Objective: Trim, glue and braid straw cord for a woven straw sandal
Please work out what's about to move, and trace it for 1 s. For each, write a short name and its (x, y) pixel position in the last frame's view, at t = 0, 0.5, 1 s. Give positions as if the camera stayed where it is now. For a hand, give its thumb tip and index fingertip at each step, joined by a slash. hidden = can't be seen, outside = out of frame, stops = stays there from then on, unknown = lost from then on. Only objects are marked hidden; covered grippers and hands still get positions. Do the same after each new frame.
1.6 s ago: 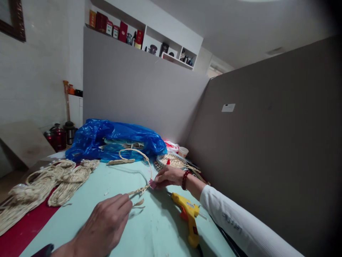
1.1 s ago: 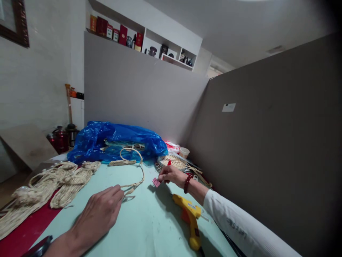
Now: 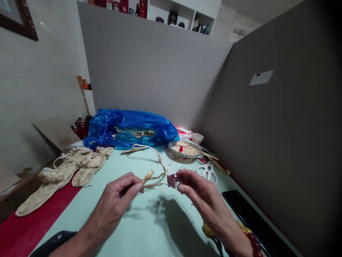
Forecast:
braided straw cord: (161, 161) (166, 166) (167, 167)
pink binder clip: (172, 180) (159, 200) (160, 200)
left hand: (142, 183)/(141, 196) (150, 195)/(152, 205) (153, 196)/(156, 211)
right hand: (179, 183)/(175, 181) (167, 200)/(161, 197) (169, 201)/(165, 197)

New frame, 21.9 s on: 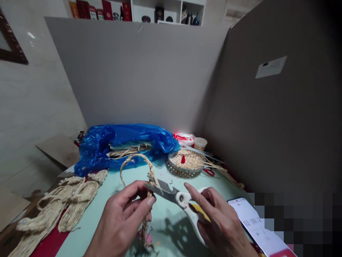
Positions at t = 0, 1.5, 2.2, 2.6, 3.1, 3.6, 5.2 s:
braided straw cord: (151, 175) (149, 183) (141, 171) (145, 173) (144, 174) (143, 175) (154, 181)
pink binder clip: (148, 238) (138, 250) (133, 245) (134, 247) (136, 248) (138, 250) hidden
left hand: (157, 193)/(156, 193) (153, 191)/(157, 198) (145, 183)/(142, 178) (148, 188)/(145, 182) (149, 188)/(144, 183) (148, 186)/(145, 182) (161, 204)/(157, 194)
right hand: (205, 213)/(187, 186) (206, 212)/(187, 194) (207, 217)/(190, 192) (210, 214)/(195, 188) (209, 215)/(193, 189) (207, 216)/(190, 190) (205, 220)/(189, 191)

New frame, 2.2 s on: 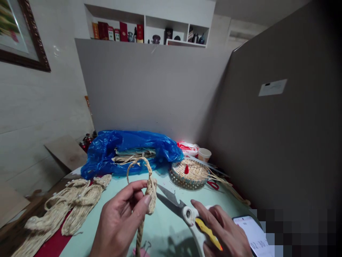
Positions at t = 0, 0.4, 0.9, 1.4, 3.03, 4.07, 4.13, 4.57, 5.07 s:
braided straw cord: (150, 178) (153, 180) (152, 181) (151, 182) (161, 189) (185, 223) (184, 224) (154, 219) hidden
pink binder clip: (141, 252) (142, 253) (144, 255) (145, 256) hidden hidden hidden outside hidden
white-handled scissors: (188, 214) (191, 212) (190, 213) (189, 213) (189, 215) (192, 208) (192, 207) (188, 219) (176, 236)
left hand: (153, 191)/(149, 186) (156, 195)/(152, 190) (157, 195)/(151, 190) (156, 193)/(152, 189) (167, 213)/(162, 203) outside (194, 254)/outside (160, 239)/(153, 233) unknown
right hand: (212, 233)/(194, 204) (214, 230)/(199, 200) (213, 231)/(197, 201) (211, 231)/(194, 202) (209, 236)/(193, 202) (188, 246)/(185, 220) (188, 245)/(185, 221) (194, 240)/(186, 218) (200, 250)/(177, 217)

